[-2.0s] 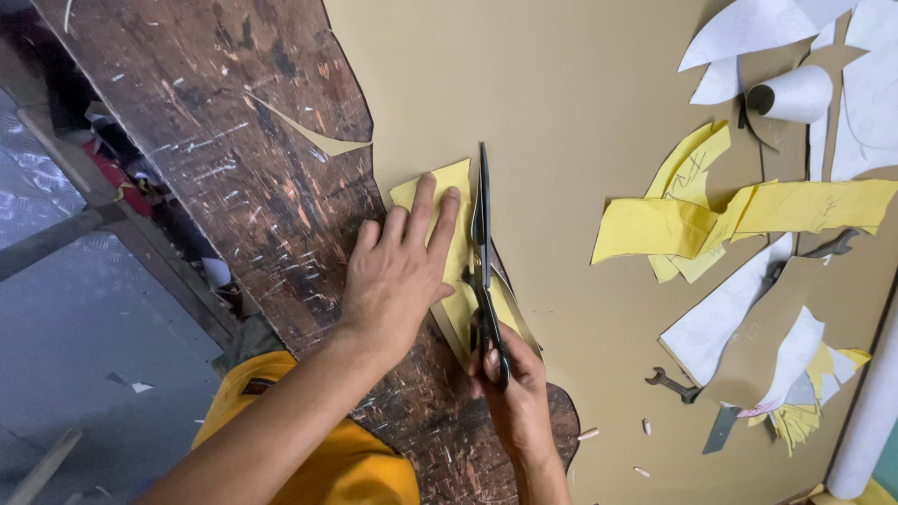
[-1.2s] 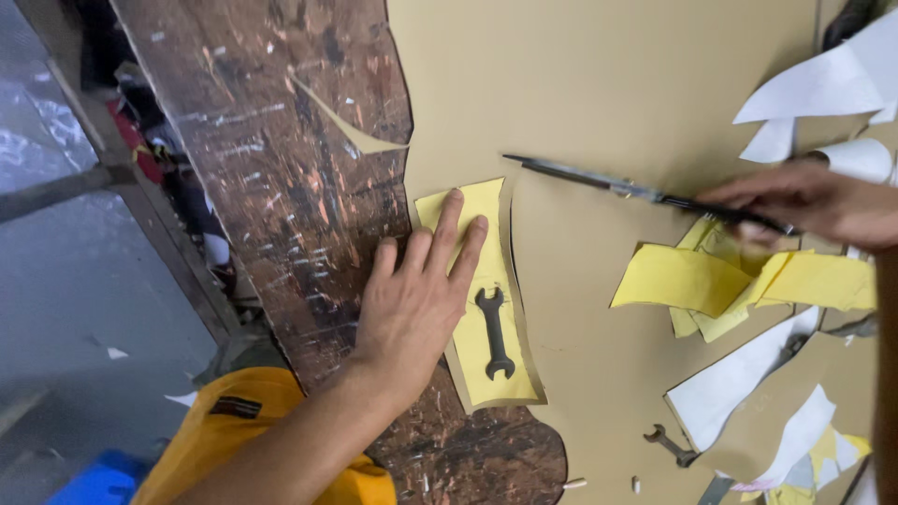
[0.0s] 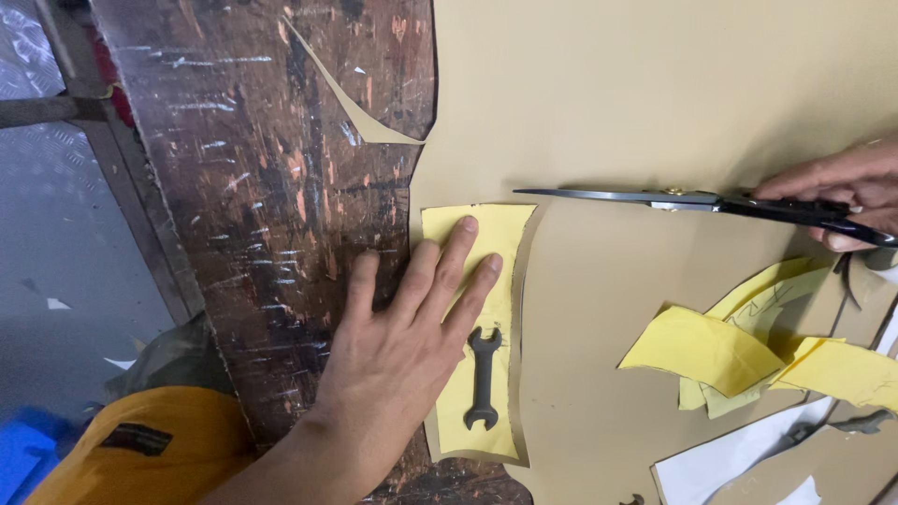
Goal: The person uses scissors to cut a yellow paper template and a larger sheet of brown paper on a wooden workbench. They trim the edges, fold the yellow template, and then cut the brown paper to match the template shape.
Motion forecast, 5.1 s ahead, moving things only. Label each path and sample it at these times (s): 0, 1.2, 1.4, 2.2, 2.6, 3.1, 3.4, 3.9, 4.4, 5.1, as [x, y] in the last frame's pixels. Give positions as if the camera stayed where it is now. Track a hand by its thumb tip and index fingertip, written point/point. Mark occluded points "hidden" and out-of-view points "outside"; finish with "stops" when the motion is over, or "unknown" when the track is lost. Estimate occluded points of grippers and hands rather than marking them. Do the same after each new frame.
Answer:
black tailor scissors: [690, 201] [650, 222] [630, 224] [706, 241] [580, 426] [447, 330] [451, 301] [459, 441] [510, 501] [577, 272]
thin triangular brown scrap: [365, 125] [365, 125] [365, 125] [365, 125] [393, 162] [402, 171] [404, 172] hidden hidden hidden
left hand: [416, 338]/[493, 253] [439, 348]/[502, 265] [443, 353]/[504, 270] [426, 371]/[505, 289] [400, 243]/[413, 187] [383, 204]/[377, 187] [374, 197]/[377, 181] [155, 141]/[144, 107] [440, 223]/[474, 182] [476, 127]/[466, 150]
right hand: [813, 246]/[756, 196] [770, 274]/[721, 232] [764, 283]/[707, 233] [800, 324]/[760, 273] outside/[571, 494] [454, 432]/[435, 386] [449, 405]/[441, 363] outside/[465, 490] outside [593, 352]/[564, 313]

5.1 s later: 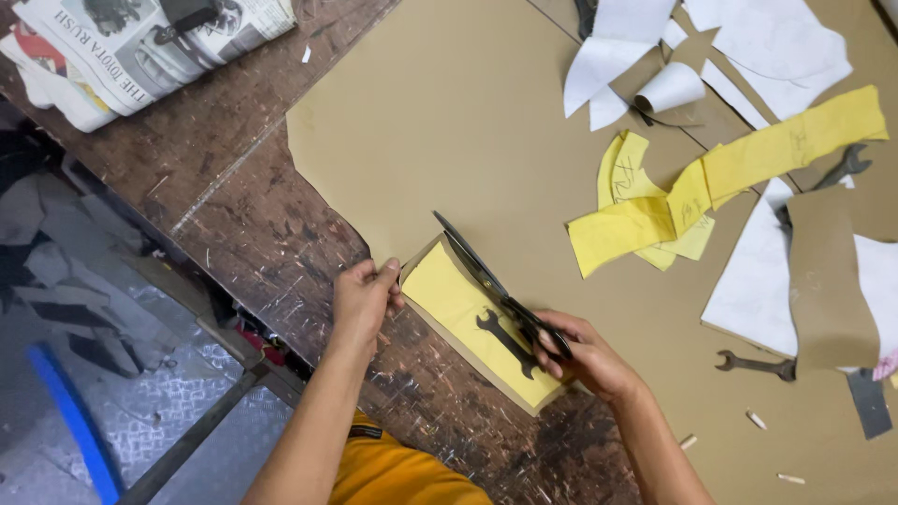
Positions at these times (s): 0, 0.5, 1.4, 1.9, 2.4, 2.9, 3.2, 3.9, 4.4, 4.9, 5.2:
black tailor scissors: [502, 295] [468, 251] [382, 166] [363, 186] [420, 251] [364, 263] [329, 269] [277, 453] [527, 402] outside outside
angular brown offcut: hidden hidden [335, 182] [340, 217] [300, 254] [279, 266] [274, 273] [231, 230] [237, 206] hidden hidden
left hand: [394, 264]/[397, 277] [389, 257]/[393, 268] [390, 269]/[394, 278] [378, 299]/[379, 304] [306, 337]/[303, 341] [297, 338]/[298, 343] [303, 343]/[302, 346] [194, 444]/[159, 431] [305, 264]/[284, 216] [522, 356]/[526, 322] [529, 341]/[515, 307]
right hand: [539, 332]/[520, 322] [503, 293]/[491, 276] [436, 217]/[423, 212] [409, 224]/[401, 218] [495, 255]/[472, 253] [424, 268]/[421, 260] [400, 271]/[397, 266] [368, 431]/[360, 423] [552, 458]/[535, 433] outside outside

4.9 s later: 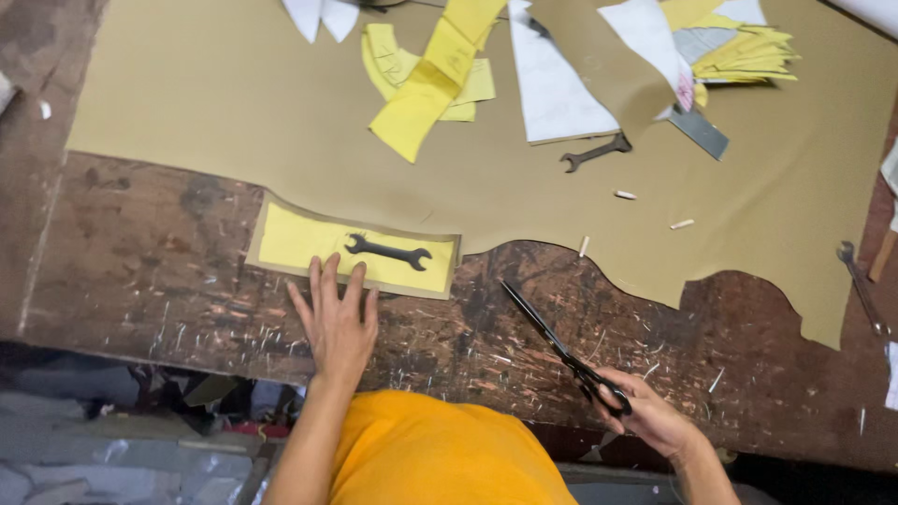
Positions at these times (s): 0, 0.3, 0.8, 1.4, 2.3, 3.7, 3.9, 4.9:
black tailor scissors: [564, 355] [596, 348] [607, 319] [568, 300] stops
yellow paper template: [356, 254] [356, 254] [367, 251] [373, 250] [368, 294] [385, 304] [388, 309] [390, 302]
small dark wrench: [387, 252] [387, 252] [387, 252] [404, 249] [384, 291] [467, 295] stops
brown rectangular piece with white backing: [356, 255] [356, 255] [369, 253] [371, 251] [358, 295] [276, 290] stops
left hand: [374, 297]/[361, 271] [371, 282]/[343, 265] [304, 262]/[273, 251] [290, 247]/[268, 227] [300, 257]/[306, 244] [354, 308]/[367, 279] [346, 312]/[362, 279] [315, 261]/[324, 240]
right hand: [601, 390]/[584, 390] [605, 397]/[595, 379] [617, 374]/[622, 343] [452, 277]/[464, 285] [394, 300]/[401, 285] [398, 292]/[403, 268] [406, 286]/[412, 274] [431, 316]/[433, 306]

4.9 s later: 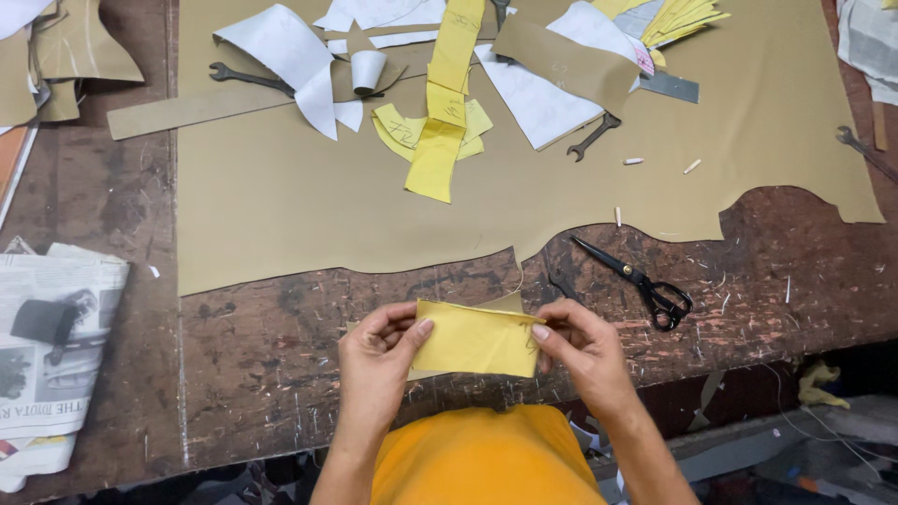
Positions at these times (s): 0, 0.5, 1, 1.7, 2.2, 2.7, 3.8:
yellow paper template: [477, 339] [497, 339] [483, 332] [490, 308] [483, 303] [491, 299] [545, 187]
brown rectangular piece with white backing: [456, 334] [456, 334] [456, 334] [456, 334] [456, 334] [456, 334] [443, 355]
left hand: [429, 322]/[426, 303] [478, 322]/[466, 297] [459, 323]/[454, 309] [445, 326]/[447, 324] [423, 301]/[428, 303] [440, 325]/[429, 275] [381, 388]/[339, 363]
right hand: [537, 331]/[533, 323] [503, 299]/[500, 288] [515, 299]/[511, 293] [526, 262]/[522, 259] [528, 283]/[524, 277] [534, 276]/[529, 270] [518, 346]/[544, 309]

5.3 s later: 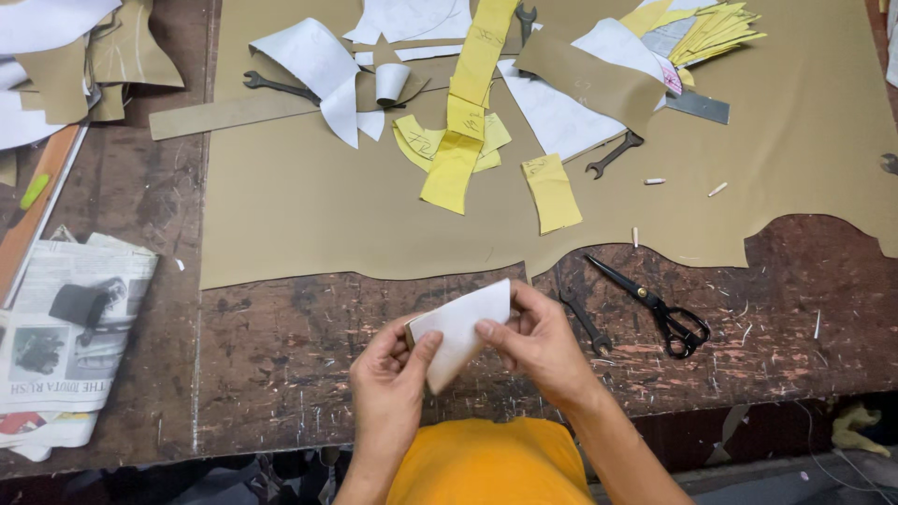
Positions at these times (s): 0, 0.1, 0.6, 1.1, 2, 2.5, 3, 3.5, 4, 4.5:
brown rectangular piece with white backing: [457, 330] [456, 329] [459, 341] [443, 286] [448, 341] stops
left hand: [433, 334]/[432, 316] [425, 328]/[431, 315] [424, 324]/[435, 314] [425, 317]/[435, 299] [445, 372]/[446, 352] [452, 381]/[445, 329] [452, 380]/[445, 331] [450, 380]/[448, 322] [453, 388]/[450, 315] [453, 387]/[454, 314]
right hand: [480, 326]/[480, 305] [477, 339]/[481, 307] [498, 315]/[488, 308] [496, 295]/[485, 288] [488, 373]/[484, 355] [496, 368]/[496, 351] [491, 370]/[489, 352] [490, 374]/[480, 356] [489, 374]/[479, 358] [499, 370]/[488, 356]

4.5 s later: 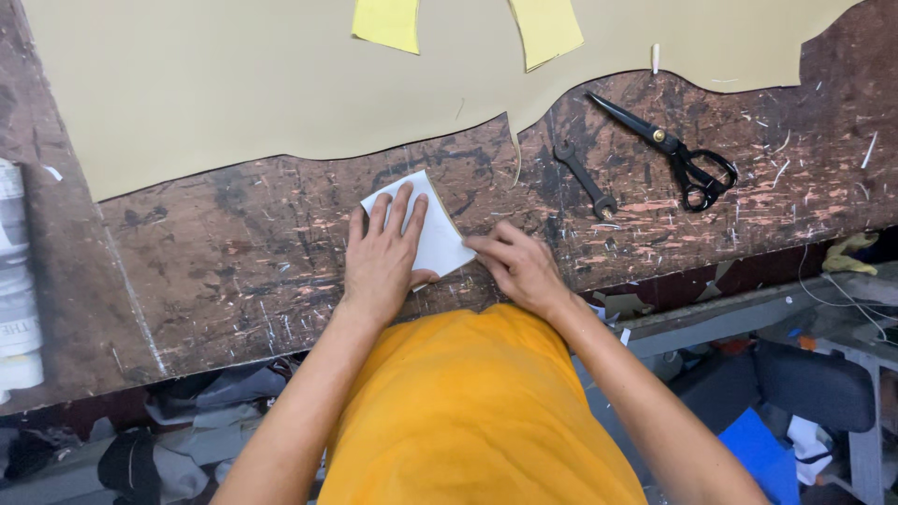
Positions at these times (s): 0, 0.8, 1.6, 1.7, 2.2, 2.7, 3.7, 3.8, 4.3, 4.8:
black tailor scissors: [662, 137] [662, 137] [662, 137] [662, 137] [662, 137] [662, 137] [673, 141] [673, 138] [627, 231] [558, 218]
right hand: [484, 258]/[469, 244] [479, 260]/[470, 249] [485, 264]/[466, 252] [482, 264]/[468, 250] [479, 264]/[469, 248] [485, 274]/[467, 259] [704, 204]/[710, 172] [707, 201]/[717, 174] [701, 235]/[672, 229] [619, 203]/[592, 204]

